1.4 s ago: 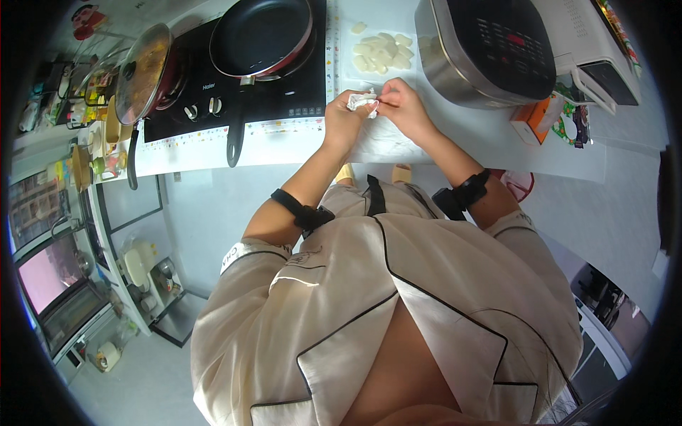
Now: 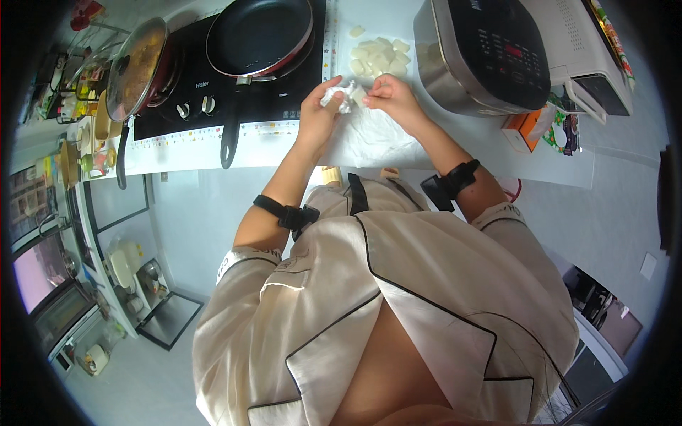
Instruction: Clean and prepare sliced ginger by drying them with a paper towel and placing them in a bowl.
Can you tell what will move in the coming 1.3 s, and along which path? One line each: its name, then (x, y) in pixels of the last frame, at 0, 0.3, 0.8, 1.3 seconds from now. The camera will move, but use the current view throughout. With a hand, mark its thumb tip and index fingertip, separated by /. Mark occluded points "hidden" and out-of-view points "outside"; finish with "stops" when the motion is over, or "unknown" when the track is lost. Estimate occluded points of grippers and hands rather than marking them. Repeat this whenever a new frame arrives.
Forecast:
crumpled white paper towel: (339, 98) (336, 99) (358, 135) (386, 140)
small yellowish bowl: hidden hidden (79, 200) (101, 163)
left hand: (344, 94)/(345, 82) (338, 97)/(339, 87) (339, 141)/(335, 112) (108, 153)/(113, 155)
right hand: (366, 101)/(370, 91) (371, 60)/(379, 61) (358, 125)/(347, 122) (381, 135)/(383, 134)

